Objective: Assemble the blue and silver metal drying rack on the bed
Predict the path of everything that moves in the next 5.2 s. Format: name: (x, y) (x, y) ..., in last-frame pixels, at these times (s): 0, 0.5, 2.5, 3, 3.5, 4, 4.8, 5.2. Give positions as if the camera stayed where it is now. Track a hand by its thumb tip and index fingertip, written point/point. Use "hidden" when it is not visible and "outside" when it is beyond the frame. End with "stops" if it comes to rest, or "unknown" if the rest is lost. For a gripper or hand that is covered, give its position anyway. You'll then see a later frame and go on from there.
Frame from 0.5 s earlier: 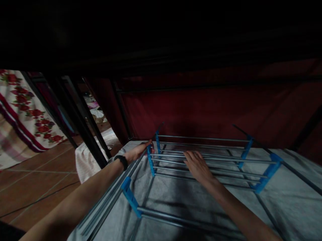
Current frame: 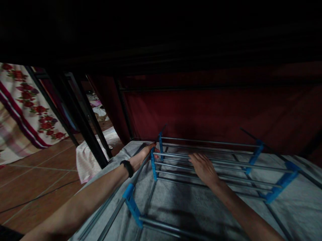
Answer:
blue and silver metal drying rack: (199, 179) (201, 183) (211, 179) (216, 180) (217, 179) (216, 179) (212, 175) (212, 175)
right hand: (191, 161)/(188, 160) (193, 161)/(190, 161) (195, 160)/(194, 160) (227, 167)/(222, 161) (284, 174)/(287, 165) (282, 172)/(278, 167) (283, 172)/(275, 167) (282, 168)/(275, 167)

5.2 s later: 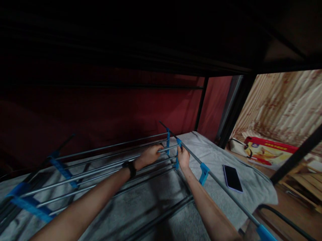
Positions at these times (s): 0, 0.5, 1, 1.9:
blue and silver metal drying rack: (136, 175) (139, 173) (140, 174) (135, 183)
left hand: (159, 153)/(165, 151) (173, 149)/(175, 149) (174, 148)/(177, 149) (165, 152)/(172, 147)

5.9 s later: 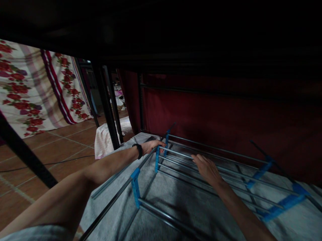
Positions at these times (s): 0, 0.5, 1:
blue and silver metal drying rack: (194, 179) (194, 179) (205, 183)

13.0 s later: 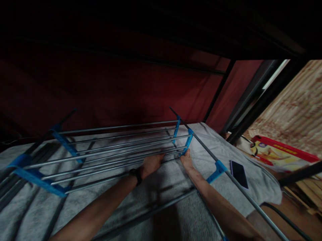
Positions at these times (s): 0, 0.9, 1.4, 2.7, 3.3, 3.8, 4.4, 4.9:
blue and silver metal drying rack: (139, 159) (134, 164) (133, 166) (131, 172) (132, 173) (135, 174) (136, 171) (136, 171)
left hand: (160, 159)/(165, 156) (145, 166)/(151, 160) (125, 179)/(128, 178) outside outside outside (148, 222)/(155, 211) (149, 221)/(155, 211)
right hand: (182, 158)/(183, 151) (175, 166)/(175, 166) (176, 171)/(177, 174) unknown

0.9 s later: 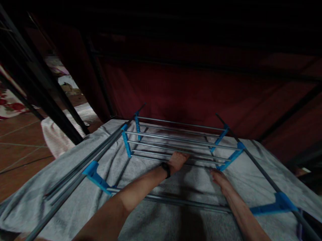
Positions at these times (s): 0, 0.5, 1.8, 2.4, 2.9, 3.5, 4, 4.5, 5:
blue and silver metal drying rack: (174, 154) (173, 155) (171, 159) (171, 160) (173, 162) stops
left hand: (183, 159)/(188, 156) (166, 163)/(167, 163) (112, 195)/(113, 190) (111, 195)/(112, 191) (136, 213)/(140, 204) (178, 206)/(184, 201) (178, 205)/(183, 201) (177, 205)/(182, 200) (175, 206)/(181, 202)
right hand: (211, 172)/(210, 172) (211, 178)/(211, 180) unknown

